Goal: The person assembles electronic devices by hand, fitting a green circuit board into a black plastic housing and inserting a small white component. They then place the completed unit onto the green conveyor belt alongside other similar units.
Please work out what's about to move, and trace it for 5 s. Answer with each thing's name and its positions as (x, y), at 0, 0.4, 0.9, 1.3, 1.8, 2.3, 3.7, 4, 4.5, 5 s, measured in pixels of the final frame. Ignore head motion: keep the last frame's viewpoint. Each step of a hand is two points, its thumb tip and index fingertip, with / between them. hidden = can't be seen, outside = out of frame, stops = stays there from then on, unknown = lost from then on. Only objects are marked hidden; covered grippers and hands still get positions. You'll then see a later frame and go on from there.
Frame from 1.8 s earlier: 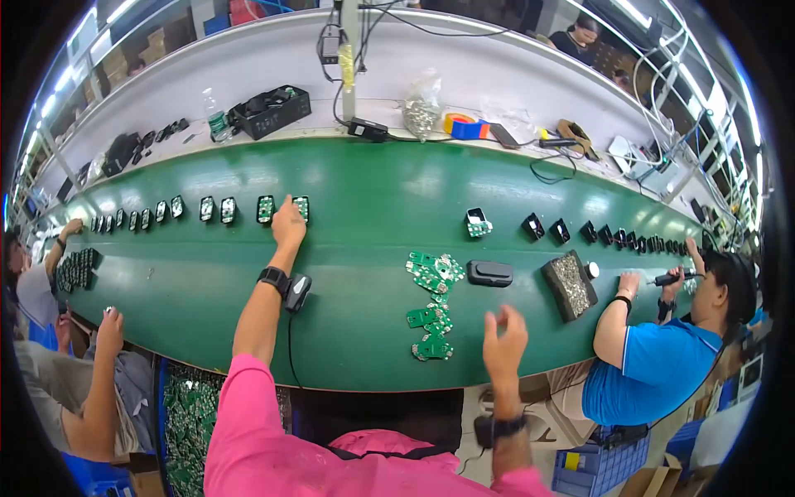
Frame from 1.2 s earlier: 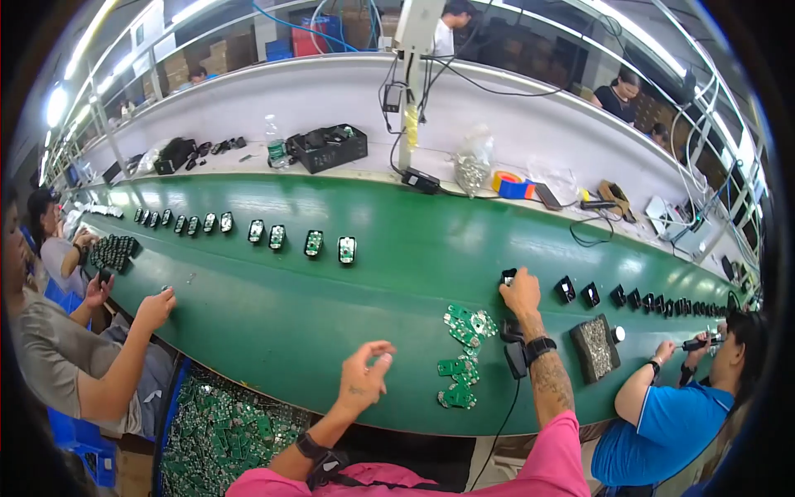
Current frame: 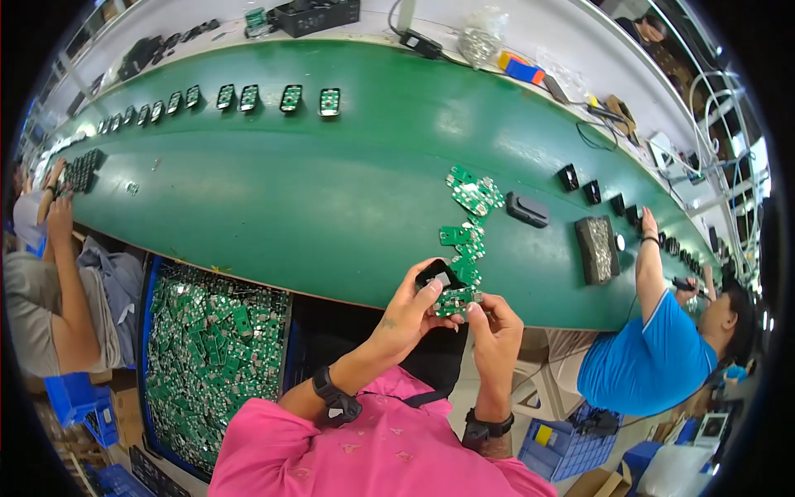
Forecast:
black plastic housing: (437, 281) (440, 308) (467, 327) (455, 308) (435, 266) (444, 288) (417, 323) (422, 330) (425, 329) (430, 325)
green circuit board: (456, 302) (447, 313) (467, 334) (453, 327) (446, 297) (451, 318) (471, 342) (440, 340) (423, 335) (421, 332)
left hand: (436, 283)/(446, 265) (440, 318)/(445, 289) (461, 330)/(466, 301) (445, 305)/(450, 287) (425, 269)/(431, 252) (434, 285)/(442, 268) (411, 344)/(420, 295) (411, 349)/(426, 301) (421, 350)/(430, 300) (424, 340)/(430, 300)
right hand: (472, 308)/(474, 297) (464, 314)/(467, 297) (485, 342)/(485, 332) (472, 327)/(467, 321) (470, 289)/(465, 284) (475, 310)/(468, 306) (495, 333)/(492, 311) (465, 334)/(463, 310) (447, 329)/(455, 302) (437, 341)/(429, 335)

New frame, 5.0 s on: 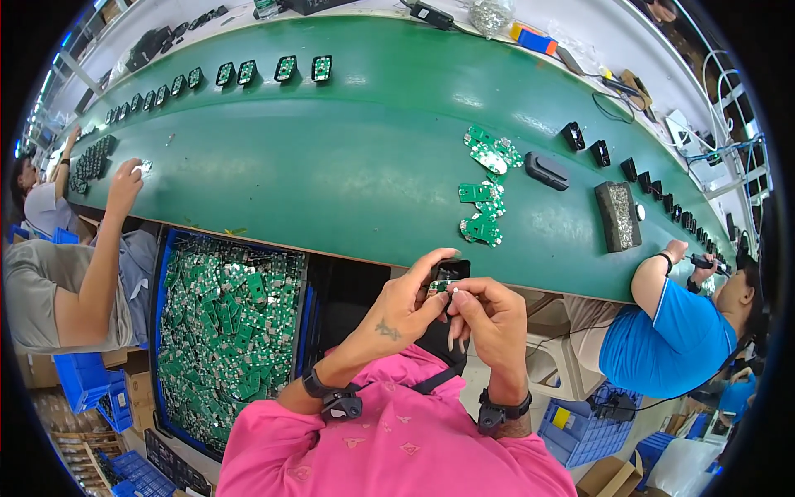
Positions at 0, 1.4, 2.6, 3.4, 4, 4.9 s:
black plastic housing: (450, 276) (444, 267) (466, 282) (457, 279) (446, 275) (469, 286)
green circuit board: (441, 288) hidden (460, 300) (453, 291) (448, 283) (462, 302)
left hand: (444, 295)/(450, 253) (436, 294)/(448, 248) (452, 297)/(464, 247) (435, 293)/(446, 248) (428, 288)/(435, 239) (454, 301)/(469, 255)
right hand: (458, 295)/(449, 289) (457, 297)/(457, 294) (469, 293)/(471, 312) (461, 279)/(466, 291) (457, 276)/(468, 288) (475, 303)/(474, 311)

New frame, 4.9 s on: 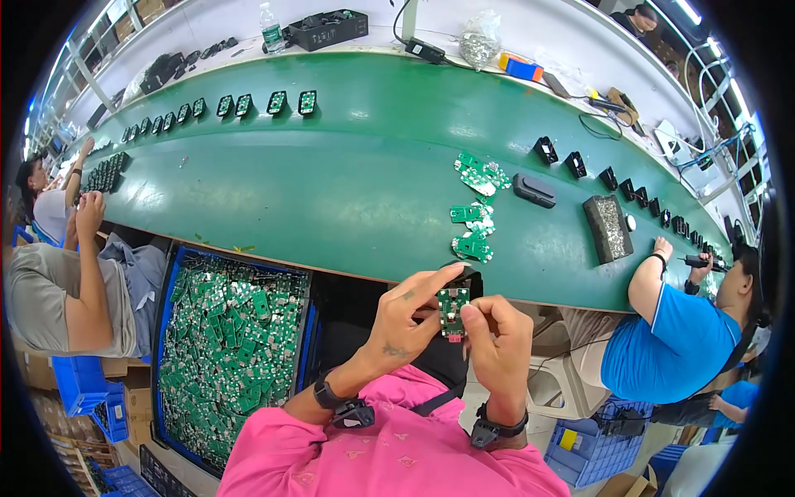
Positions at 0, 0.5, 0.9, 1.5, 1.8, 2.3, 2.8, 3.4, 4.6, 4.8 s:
black plastic housing: (461, 294) (460, 295) (459, 298) (449, 292) (439, 283) (444, 274) (404, 192) (334, 103) stops
green circuit board: (455, 309) (462, 303) (454, 309) (450, 299) (439, 285) (444, 273) (405, 192) (334, 101) stops
black plastic housing: (545, 150) (545, 150) (545, 150) (545, 150) (545, 150) (545, 150) (545, 150) (545, 150) (409, 229) (396, 239)
left hand: (447, 309)/(459, 264) (441, 307)/(448, 261) (445, 305)/(450, 257) (428, 305)/(440, 266) (426, 290)/(429, 258) (431, 275)/(436, 252) (392, 185)/(400, 174) (322, 104)/(318, 95) (402, 234)/(405, 219) (393, 243)/(399, 221)
right hand: (466, 308)/(466, 317) (475, 298)/(476, 306) (466, 308)/(463, 314) (460, 295)/(467, 302) (454, 287)/(466, 285) (451, 273)/(455, 249) (435, 220)/(445, 205) (537, 171)/(552, 165) (476, 188)/(482, 170) (478, 182)/(485, 168)

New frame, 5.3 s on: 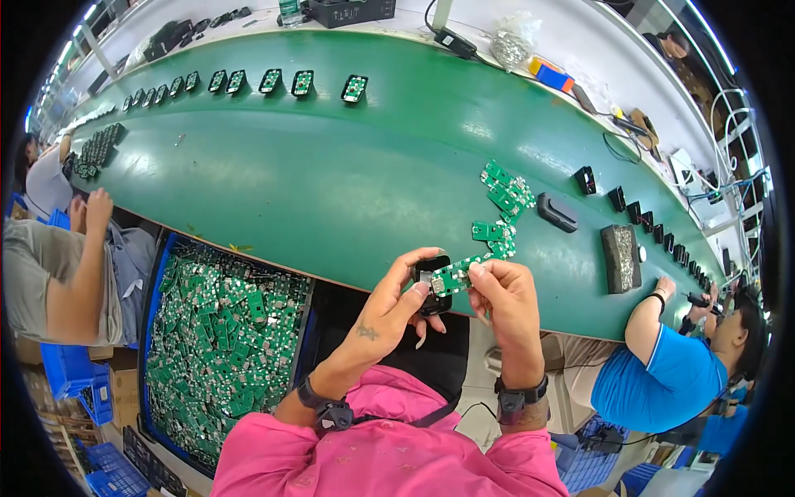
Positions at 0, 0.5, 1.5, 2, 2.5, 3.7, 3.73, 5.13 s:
black plastic housing: (354, 89) (354, 89) (354, 89) (354, 89) (354, 89) (345, 87) (341, 88) (319, 94)
green circuit board: (355, 87) (355, 87) (355, 87) (355, 87) (355, 87) (346, 86) (342, 87) (319, 92)
black plastic housing: (432, 283) (427, 278) (450, 292) (436, 283) (353, 291) (346, 309) (346, 310) (398, 297)
green circuit board: (455, 277) (432, 290) (447, 305) (442, 297) (343, 295) (338, 308) (338, 309) (401, 309)
left hand: (424, 284)/(434, 253) (429, 300)/(434, 258) (450, 314)/(456, 271) (437, 310)/(435, 261) (341, 307)/(334, 269) (336, 319)/(332, 286) (336, 320)/(331, 287) (394, 324)/(386, 278)
right hand: (473, 267)/(471, 289) (448, 292)/(455, 300) (448, 312)/(449, 299) (463, 308)/(464, 303) (387, 131)/(369, 92) (355, 105)/(355, 69) (352, 105)/(353, 69) (416, 319)/(418, 318)

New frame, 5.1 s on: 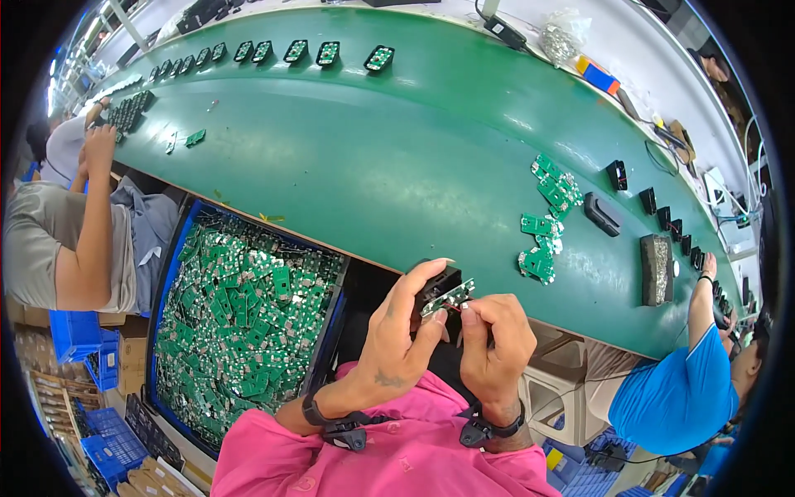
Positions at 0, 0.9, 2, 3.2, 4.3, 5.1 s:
black plastic housing: (439, 286) (446, 275) (457, 275) (475, 290) (473, 276) (473, 166)
green circuit board: (448, 297) (456, 292) (461, 292) (476, 297) (474, 276) (476, 164)
left hand: (439, 314)/(436, 262) (437, 314)/(455, 265) (460, 310)/(455, 253) (460, 292)/(466, 263) (457, 277)/(459, 252) (457, 154)/(455, 159)
right hand: (464, 309)/(466, 308) (465, 310)/(468, 308) (470, 306)/(469, 302) (476, 295)/(488, 309) (474, 279)/(476, 251) (493, 273)/(512, 231)

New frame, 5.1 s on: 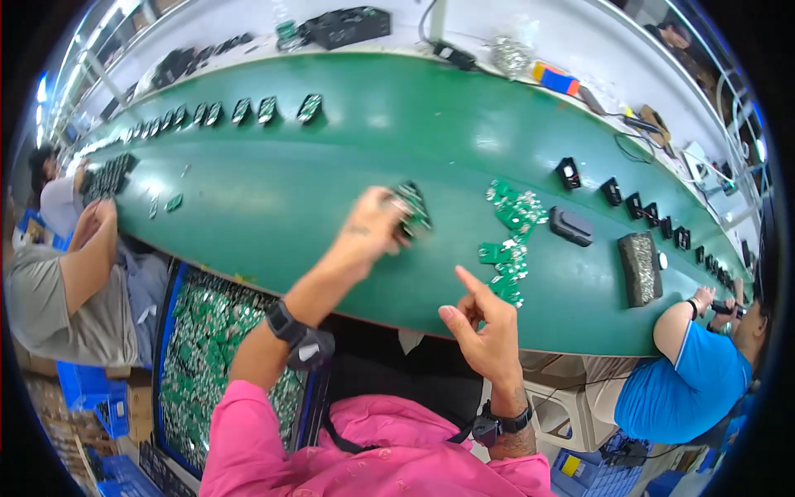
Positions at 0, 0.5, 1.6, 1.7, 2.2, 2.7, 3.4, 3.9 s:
black plastic housing: (409, 210) (352, 113) (331, 118) stops
green circuit board: (411, 207) (352, 111) (331, 117) stops
black plastic housing: (568, 173) (568, 173) (415, 307) (414, 315) (420, 319) (414, 311) stops
green circuit board: hidden hidden (499, 238) (510, 239) (481, 329) (438, 338) (452, 336) (452, 347)
left hand: (399, 197)/(401, 200) (346, 106)/(338, 109) (392, 294)/(414, 283) (394, 303)/(417, 293) (407, 325)/(413, 296) (401, 326)/(405, 294) (408, 325)/(412, 292) (394, 315)/(409, 291)
right hand: (446, 312)/(460, 266) (567, 193)/(587, 186) (502, 245)/(505, 235) (515, 241)/(512, 249) (491, 330)/(483, 324) (448, 344)/(443, 351) (464, 343)/(454, 347) (462, 354)/(454, 356)

